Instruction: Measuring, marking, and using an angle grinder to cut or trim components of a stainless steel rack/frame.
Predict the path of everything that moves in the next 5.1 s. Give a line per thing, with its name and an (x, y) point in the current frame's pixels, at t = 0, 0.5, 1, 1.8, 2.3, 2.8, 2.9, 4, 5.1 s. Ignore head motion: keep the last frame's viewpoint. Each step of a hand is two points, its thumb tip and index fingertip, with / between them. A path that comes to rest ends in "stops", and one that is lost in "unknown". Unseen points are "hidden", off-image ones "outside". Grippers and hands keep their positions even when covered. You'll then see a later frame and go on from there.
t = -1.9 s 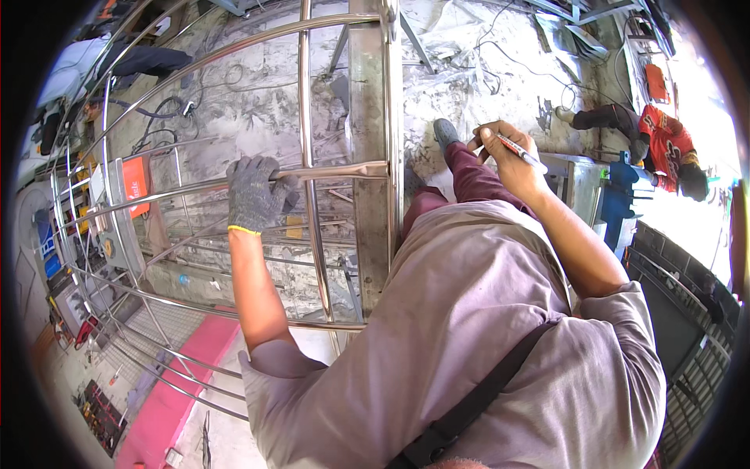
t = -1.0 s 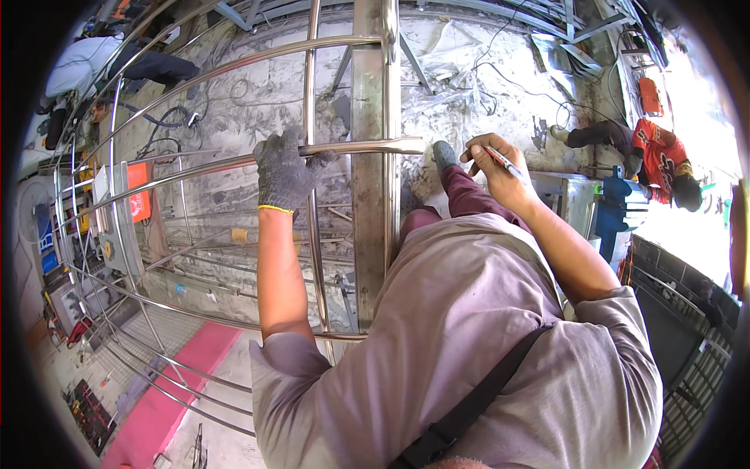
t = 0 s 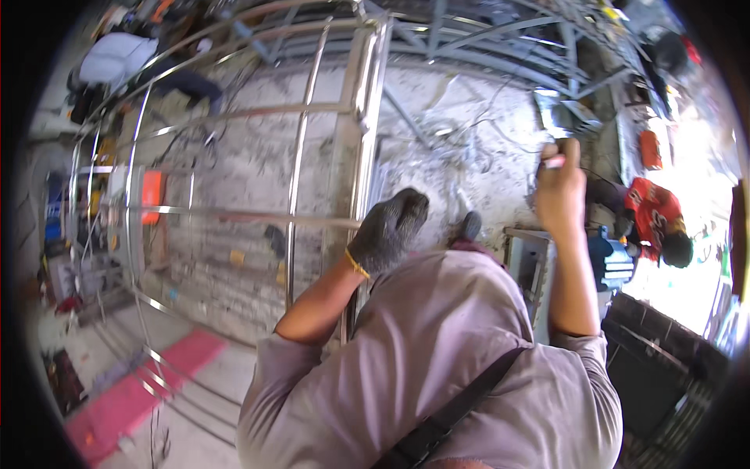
marker pen: (554, 162) (582, 148) (580, 91) (510, 64) (537, 108) (532, 169) (527, 172) (454, 210) (412, 342)
yellow angle grinder: hidden hidden hidden outside outside (470, 12) (477, 9) (355, 110) (488, 296)
left hand: (424, 207)/(424, 214) (520, 169)/(528, 135) (559, 104)/(563, 72) (510, 64)/(510, 65) (544, 95)/(532, 112) (533, 166)/(504, 158) (540, 186)/(513, 185) (436, 197)/(407, 179) (435, 352)/(449, 316)
right hand: (541, 151)/(541, 156) (578, 146)/(570, 147) (571, 86)/(568, 95) (522, 7)/outside (499, 4)/(499, 1) (481, 31)/(467, 21) (489, 18)/(466, 13) (350, 104)/(317, 115) (492, 268)/(488, 255)

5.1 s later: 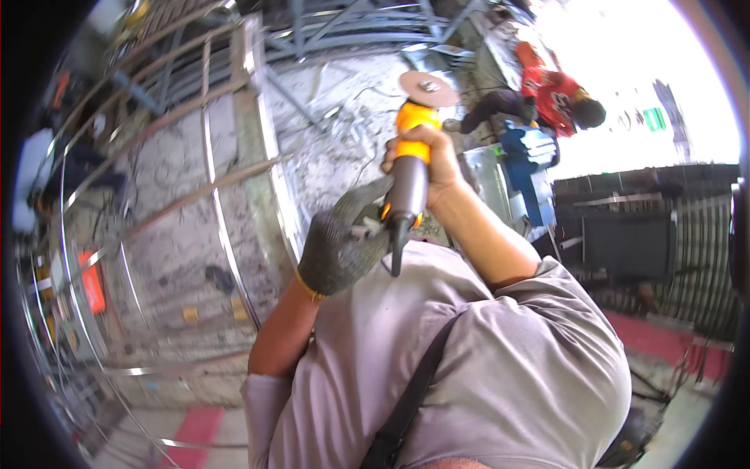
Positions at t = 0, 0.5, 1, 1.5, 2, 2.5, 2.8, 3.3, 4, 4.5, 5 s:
marker pen: (366, 229) (426, 269) (254, 195) (263, 166) (259, 160) (261, 163) (261, 160) (262, 162) (264, 163) stops
yellow angle grinder: (414, 152) (475, 177) (497, 171) (430, 166) (365, 173) (342, 194) (341, 202) (338, 205) (339, 206) (340, 204) (340, 198)
curved stainless steel tube: (158, 212) (158, 212) (139, 243) (151, 206) (155, 203) (168, 194) (171, 190) stops
left hand: (395, 232)/(386, 178) (450, 258)/(450, 212) (256, 191)/(258, 175) (260, 161)/(263, 152) (265, 159)/(258, 157) (270, 156)/(258, 157) (271, 153)/(257, 154) (268, 156)/(261, 154) stops
right hand: (405, 131)/(398, 132) (466, 161)/(454, 154) (501, 156)/(486, 145) (431, 146)/(421, 146) (351, 163)/(361, 145) (325, 192)/(350, 167) (326, 200)/(348, 176) (324, 204)/(344, 184) (325, 205)/(346, 185) (327, 204)/(346, 183) (324, 197)/(346, 175)

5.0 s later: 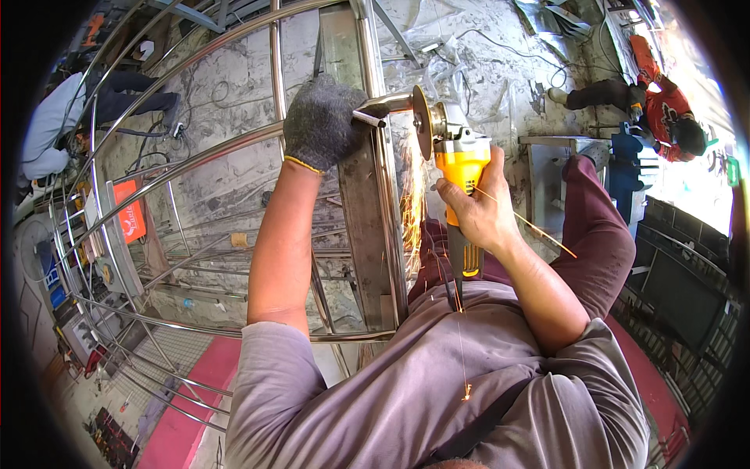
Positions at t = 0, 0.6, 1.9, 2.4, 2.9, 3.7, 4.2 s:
left hand: (380, 110)/(362, 105) (382, 110)/(363, 107) (382, 111)/(361, 103) (378, 113)/(361, 105) (386, 112)/(360, 105) (376, 114)/(364, 101) (363, 116)/(361, 102)

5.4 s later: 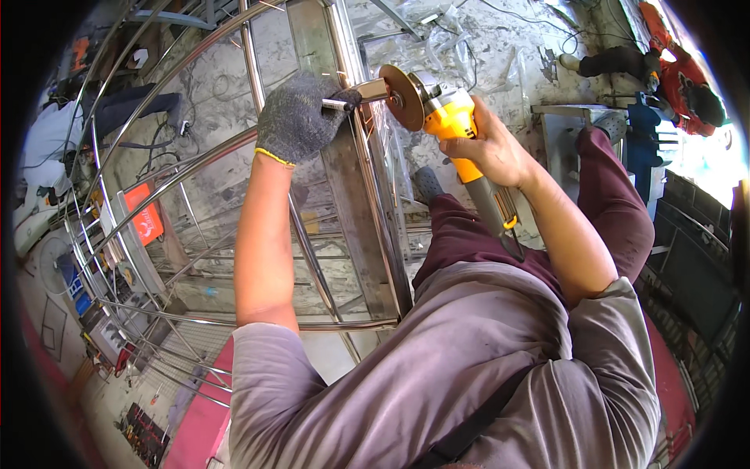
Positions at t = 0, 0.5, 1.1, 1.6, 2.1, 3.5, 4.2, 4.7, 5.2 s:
marker pen: (335, 104) (331, 100) (593, 209) (409, 127) (271, 103) (228, 140) (236, 134) (236, 144) (240, 157)
yellow angle grinder: (463, 147) (523, 176) (576, 119) (576, 119) (560, 111) (568, 116) (614, 135) (676, 214) (671, 215)
curved stainless steel tube: (199, 162) (190, 169) (183, 177) (183, 177) (163, 199) (165, 201) (176, 187) (181, 190) (188, 191)
left hand: (349, 98)/(342, 90) (344, 95)/(332, 90) (596, 197)/(615, 180) (468, 126)/(439, 98) (286, 96)/(291, 109) (247, 123)/(256, 131) (273, 124)/(273, 126) (257, 128)/(263, 133) (257, 139)/(265, 144)
right hand: (448, 145)/(452, 111) (513, 165)/(498, 150) (578, 99)/(560, 96) (576, 100)/(563, 98) (561, 98)/(550, 95) (566, 103)/(557, 100) (620, 122)/(604, 114) (689, 208)/(682, 183) (680, 212)/(671, 188)

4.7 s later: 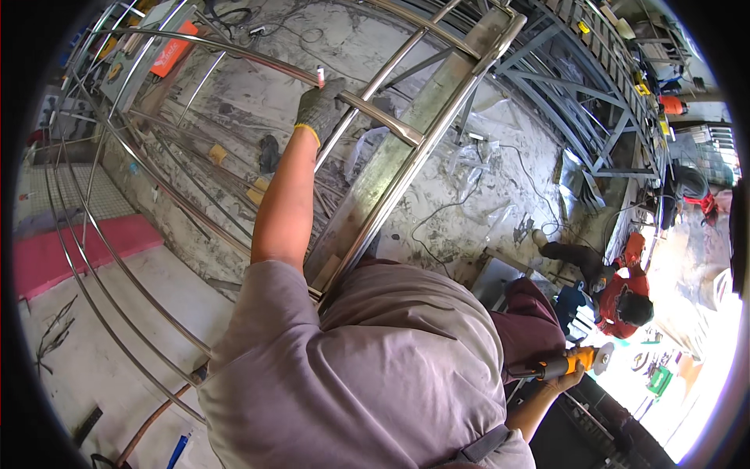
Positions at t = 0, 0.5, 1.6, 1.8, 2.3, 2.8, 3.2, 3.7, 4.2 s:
marker pen: (321, 77) (311, 87) (301, 94) (307, 93) stops
left hand: (344, 85)/(342, 92) (334, 90)/(333, 99) (325, 91)/(319, 106) (329, 89)/(323, 105) (327, 88)/(327, 103) (329, 88)/(329, 103) (329, 92)/(326, 105) stops
right hand: (581, 361)/(583, 344) (572, 361)/(571, 344) (573, 361)/(571, 346) stops

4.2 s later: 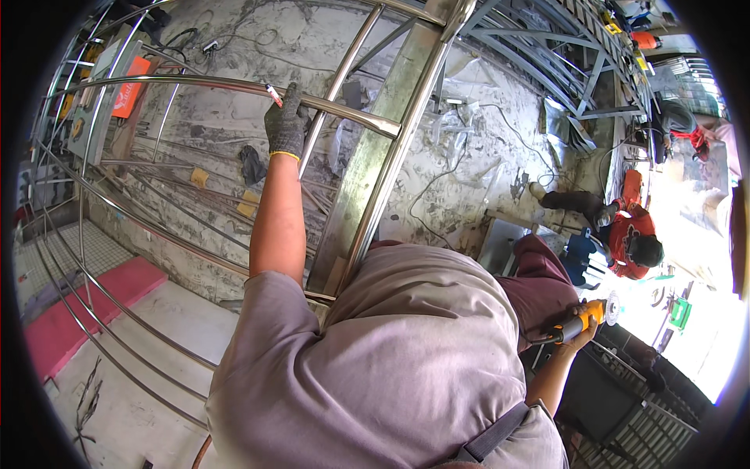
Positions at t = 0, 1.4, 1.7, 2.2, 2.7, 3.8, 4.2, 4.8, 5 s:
marker pen: (274, 95) (350, 100) (481, 259) (479, 264) (417, 138) (405, 90) stops
yellow angle grinder: (584, 319) (556, 196) (548, 190) (535, 194) (500, 217) (451, 206) (455, 205) stops
curved stainless steel tube: (211, 81) (273, 76) (298, 74) (298, 74) (328, 77) (297, 55) (298, 53) stops
left hand: (298, 93)/(299, 100) (366, 109)/(351, 110) (491, 254)/(506, 221) (493, 273)/(499, 226) (432, 155)/(427, 137) (416, 108)/(401, 89) (417, 108)/(398, 88) (422, 106)/(402, 84) (420, 106)/(404, 83)
right hand: (591, 317)/(587, 303) (556, 185)/(550, 180) (555, 170)/(541, 152) (546, 176)/(529, 163) (508, 194)/(502, 193) (444, 197)/(467, 192) (448, 195)/(473, 189) stops

